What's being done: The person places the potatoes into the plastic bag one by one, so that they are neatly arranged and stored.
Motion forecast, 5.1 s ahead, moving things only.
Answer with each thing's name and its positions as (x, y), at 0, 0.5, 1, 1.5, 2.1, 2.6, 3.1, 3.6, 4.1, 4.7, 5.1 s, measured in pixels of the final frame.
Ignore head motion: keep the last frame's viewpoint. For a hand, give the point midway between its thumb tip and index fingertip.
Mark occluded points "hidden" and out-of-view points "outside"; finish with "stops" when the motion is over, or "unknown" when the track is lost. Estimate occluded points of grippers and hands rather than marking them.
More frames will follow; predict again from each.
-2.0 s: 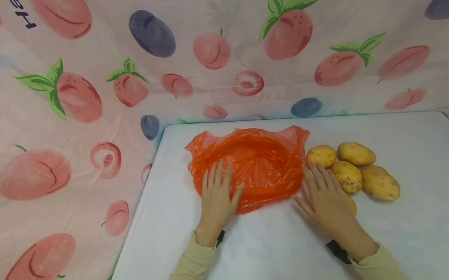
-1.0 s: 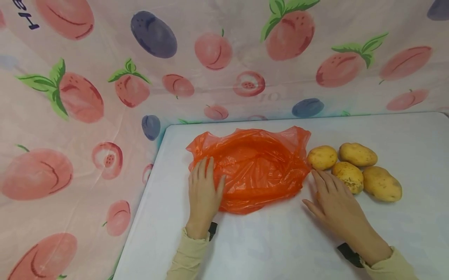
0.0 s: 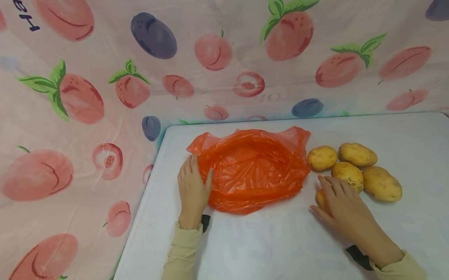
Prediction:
smooth oval yellow potato: (334, 201) (334, 201) (334, 202) (332, 201) (332, 200) (327, 193) (319, 184) (312, 178) (302, 174) (291, 171) (281, 167)
right hand: (316, 193) (317, 195) (320, 198) (320, 199) (320, 199) (314, 191) (304, 181) (302, 178) (292, 173) (278, 170) (270, 167)

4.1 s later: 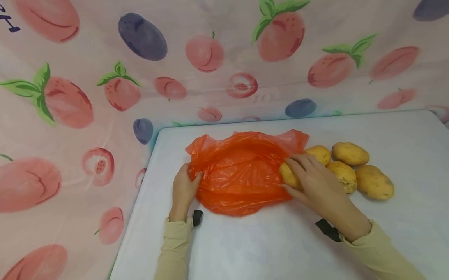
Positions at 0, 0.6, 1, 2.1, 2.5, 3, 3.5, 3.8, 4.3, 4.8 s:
smooth oval yellow potato: (296, 176) (285, 172) (275, 169) (257, 161) (252, 159) (246, 158) (238, 158) stops
right hand: (286, 174) (273, 171) (264, 169) (246, 163) (242, 161) (237, 159) (230, 163) (229, 162) (230, 161) (229, 158)

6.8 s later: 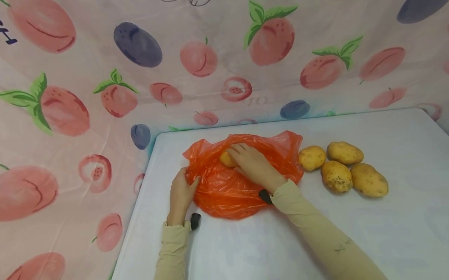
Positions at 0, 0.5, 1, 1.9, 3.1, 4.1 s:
right hand: (231, 160) (238, 160) (247, 160) (267, 161) (289, 156) (302, 154)

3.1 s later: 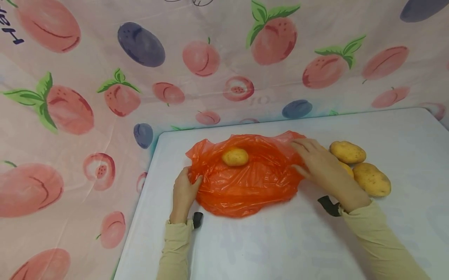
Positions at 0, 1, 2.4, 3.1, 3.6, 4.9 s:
small yellow potato with dark spots: (314, 157) (314, 157) (313, 157) (314, 153) (315, 148) (303, 140)
right hand: (291, 155) (304, 153) (305, 159) (303, 156) (305, 150) (293, 142)

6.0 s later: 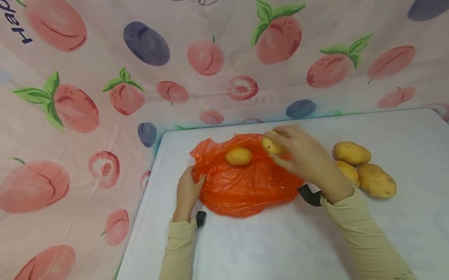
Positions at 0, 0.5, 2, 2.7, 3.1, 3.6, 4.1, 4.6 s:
small yellow potato with dark spots: (278, 145) (265, 150) (241, 163) (232, 167) (228, 170) (227, 171) (225, 169) (223, 169)
right hand: (269, 148) (257, 152) (234, 165) (224, 169) (220, 170) (218, 172) (217, 170) (215, 169)

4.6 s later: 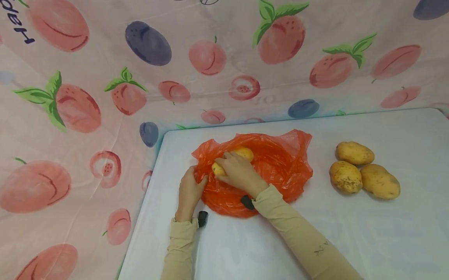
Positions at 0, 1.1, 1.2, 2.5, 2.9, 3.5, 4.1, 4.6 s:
right hand: (217, 169) (214, 170) (214, 170) (224, 170) (230, 169) (242, 169) (254, 168) (268, 167)

